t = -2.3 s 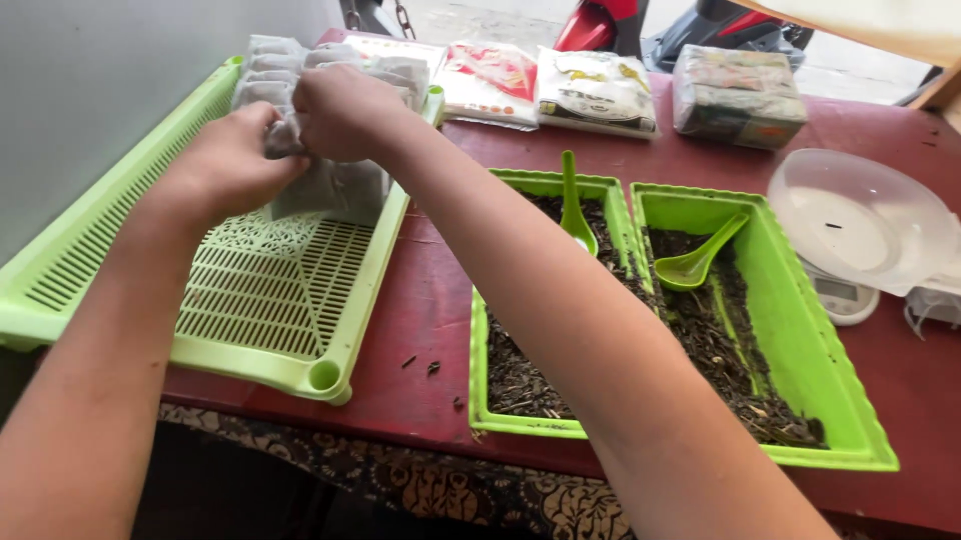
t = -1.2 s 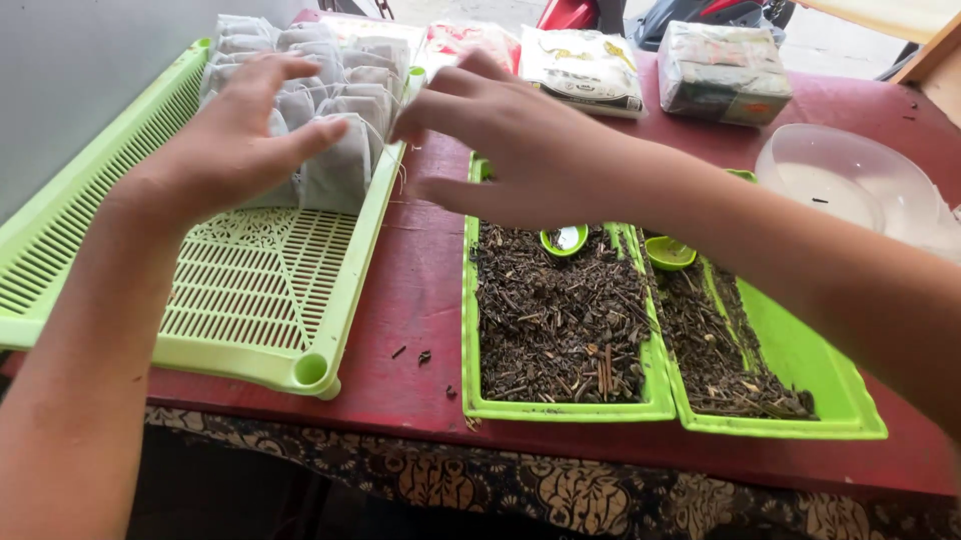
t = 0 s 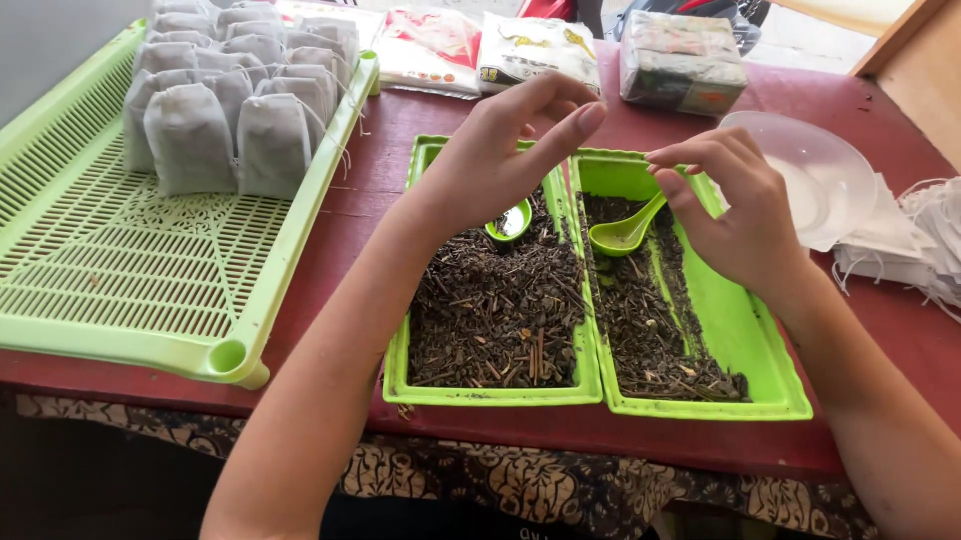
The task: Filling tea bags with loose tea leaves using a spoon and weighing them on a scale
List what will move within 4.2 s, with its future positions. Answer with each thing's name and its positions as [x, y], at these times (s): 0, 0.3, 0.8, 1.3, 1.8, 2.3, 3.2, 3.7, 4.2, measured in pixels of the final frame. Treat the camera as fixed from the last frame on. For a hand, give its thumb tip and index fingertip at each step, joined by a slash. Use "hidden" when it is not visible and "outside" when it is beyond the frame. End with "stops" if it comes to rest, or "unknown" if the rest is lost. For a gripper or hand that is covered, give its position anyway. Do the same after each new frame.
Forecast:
green plastic spoon: [509, 214] [509, 214] [509, 214] [508, 194] [511, 189] [490, 143] [487, 178] [485, 185] [485, 196]
left hand: [596, 120]/[602, 117] [597, 123]/[597, 103] [531, 135]/[524, 91] [521, 129]/[529, 97] [541, 143]/[538, 109] [521, 106]/[524, 87] [513, 148]/[529, 132] [511, 150]/[515, 152] [510, 165]/[531, 135]
right hand: [661, 173]/[654, 164] [658, 177]/[651, 158] [631, 207]/[624, 198] [632, 206]/[623, 193] stops

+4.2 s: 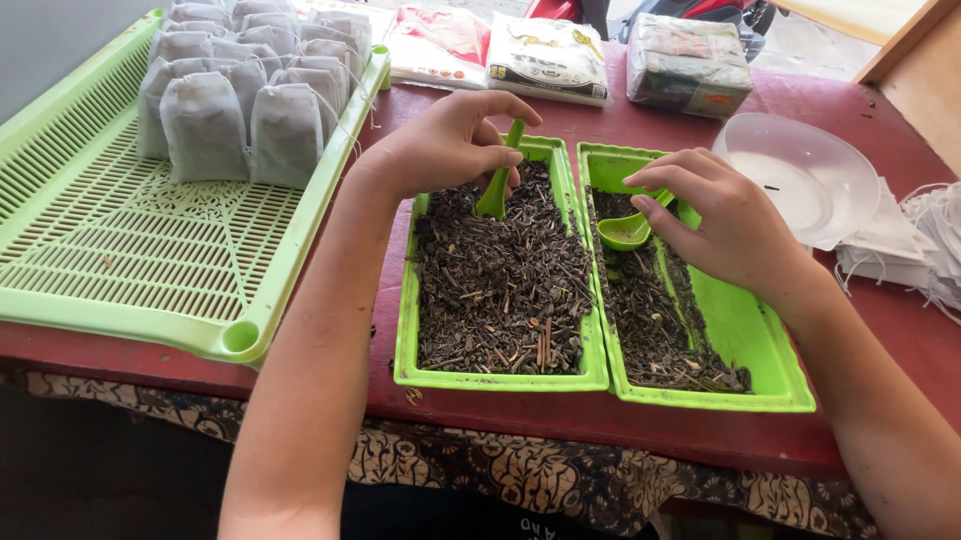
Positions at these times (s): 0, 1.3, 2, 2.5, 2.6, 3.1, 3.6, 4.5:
left hand: [521, 161]/[541, 131] [528, 140]/[534, 120] [532, 134]/[540, 110] [532, 123]/[538, 98] [531, 121]/[538, 96] [527, 130]/[538, 105] [533, 147]/[542, 130] [527, 140]/[539, 115]

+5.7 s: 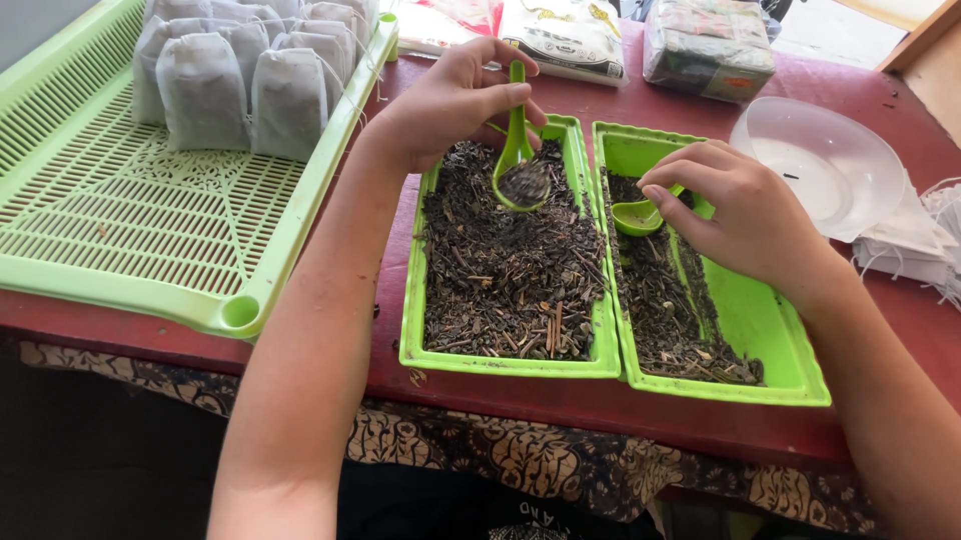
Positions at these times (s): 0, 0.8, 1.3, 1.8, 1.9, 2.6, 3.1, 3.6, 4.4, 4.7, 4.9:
green plastic spoon: [517, 150] [516, 150] [518, 152] [514, 156] [517, 149] [547, 135] [581, 140] [598, 142] [591, 191] [571, 200] [549, 184]
left hand: [532, 93]/[532, 77] [531, 92]/[529, 78] [532, 98]/[529, 84] [523, 102]/[524, 90] [528, 96]/[528, 84] [566, 62]/[570, 33] [613, 73]/[623, 24] [605, 61]/[612, 20] [594, 113]/[605, 105] [575, 129]/[593, 117] [561, 117]/[578, 107]

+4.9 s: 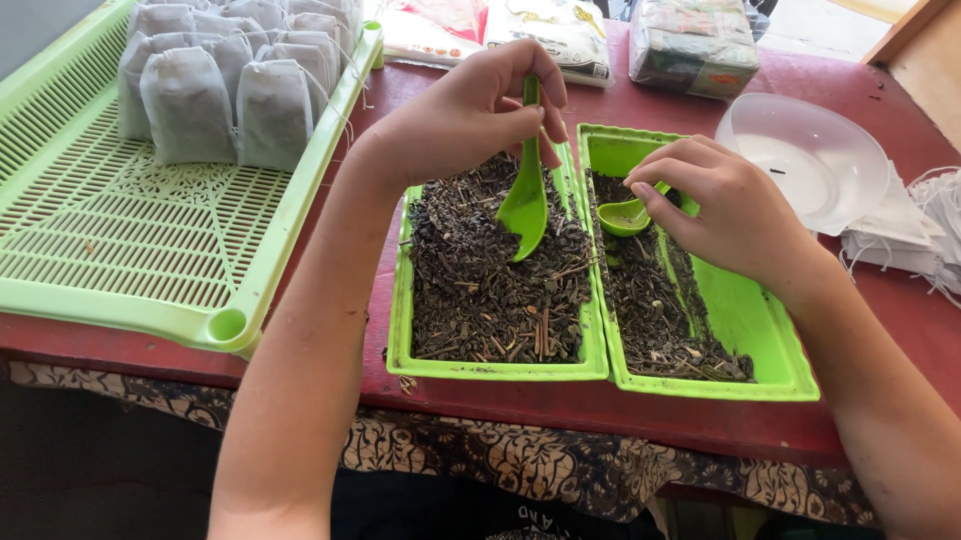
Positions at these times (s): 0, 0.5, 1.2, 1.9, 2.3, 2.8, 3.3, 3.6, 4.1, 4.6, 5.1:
green plastic spoon: [527, 187] [507, 167] [490, 135] [491, 166] stops
left hand: [541, 120]/[557, 109] [527, 104]/[535, 87] [495, 73]/[499, 42] [499, 114]/[496, 85] [577, 106]/[579, 52] [867, 189]/[824, 181] [870, 242]/[888, 225] [860, 222]/[880, 219] [875, 222]/[902, 219] [874, 207]/[912, 202] [958, 156]/outside
right hand: [637, 190]/[633, 188] [654, 174]/[645, 169] [656, 175]/[646, 171] [661, 173]/[654, 171] [759, 120]/[742, 119] [946, 243]/outside [915, 238]/[922, 241] [945, 244]/[937, 240] [926, 238]/[928, 223] outside outside

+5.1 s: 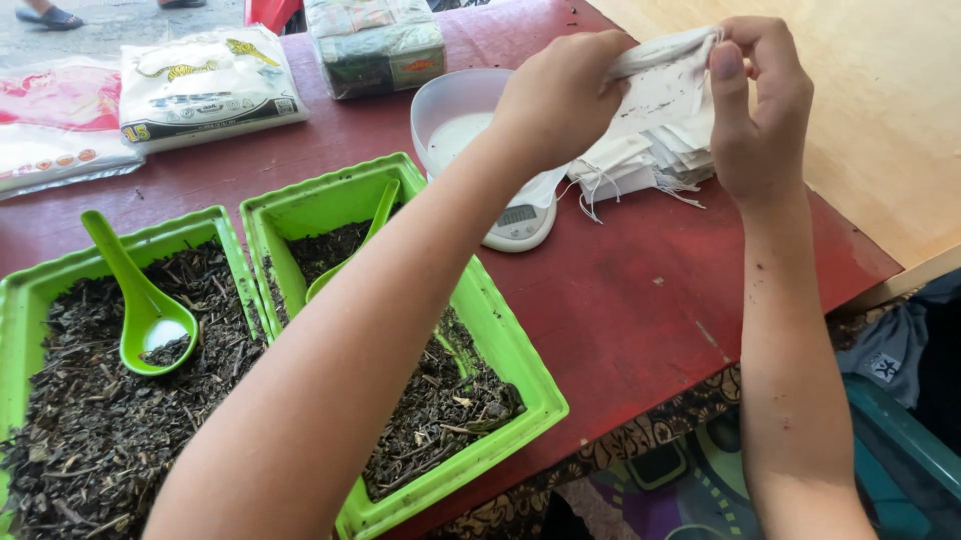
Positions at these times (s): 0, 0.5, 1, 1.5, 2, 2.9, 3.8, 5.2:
empty white drawstring tea bag: [661, 93] [598, 106] [424, 156] [222, 109] [135, 148] [134, 213] [148, 205] [154, 220]
left hand: [611, 83]/[618, 78] [561, 96]/[534, 107] [396, 140]/[351, 177] [144, 87]/[121, 87] [84, 178]/[67, 167] [74, 241]/[54, 228] [70, 229]/[49, 220] [90, 250]/[69, 232]
right hand: [726, 46]/[714, 50] [635, 99]/[643, 107] [503, 127]/[503, 132] [295, 83]/[301, 85] [206, 154]/[177, 133] [218, 231]/[196, 193] [243, 200]/[205, 180] [223, 216]/[202, 201]

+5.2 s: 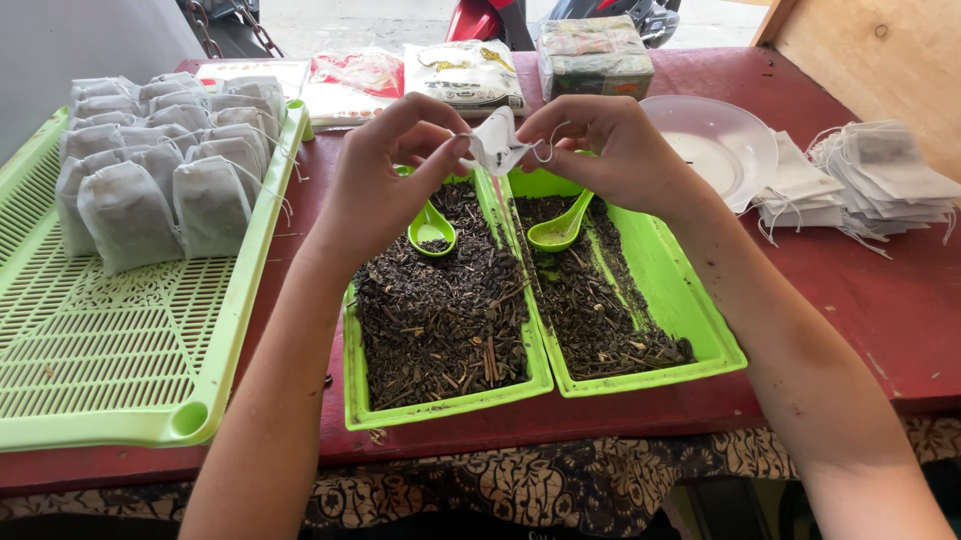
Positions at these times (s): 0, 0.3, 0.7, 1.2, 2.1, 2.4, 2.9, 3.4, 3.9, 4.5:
green plastic spoon: [428, 219] [428, 219] [428, 219] [428, 212] [451, 203] [459, 163] [450, 197] [455, 199] [462, 219] [457, 218]
empty white drawstring tea bag: [497, 143] [469, 123] [415, 127] [341, 88] [361, 122] [323, 165] [336, 155] [372, 185] stops
left hand: [470, 149]/[462, 137] [439, 128]/[435, 113] [373, 90]/[361, 86] [303, 81]/[300, 80] [336, 112]/[324, 117] [295, 167]/[289, 167] [313, 171]/[327, 148] [363, 204]/[367, 190] [356, 183]/[360, 175] [351, 180]/[358, 166]
right hand: [528, 152]/[517, 139] [526, 165]/[504, 141] [484, 172]/[489, 180] [396, 165]/[411, 162] [486, 175]/[470, 168] [500, 147]/[484, 131] [492, 187]/[476, 173] [488, 161]/[478, 159] [481, 183]/[473, 193] [477, 197]/[463, 187]

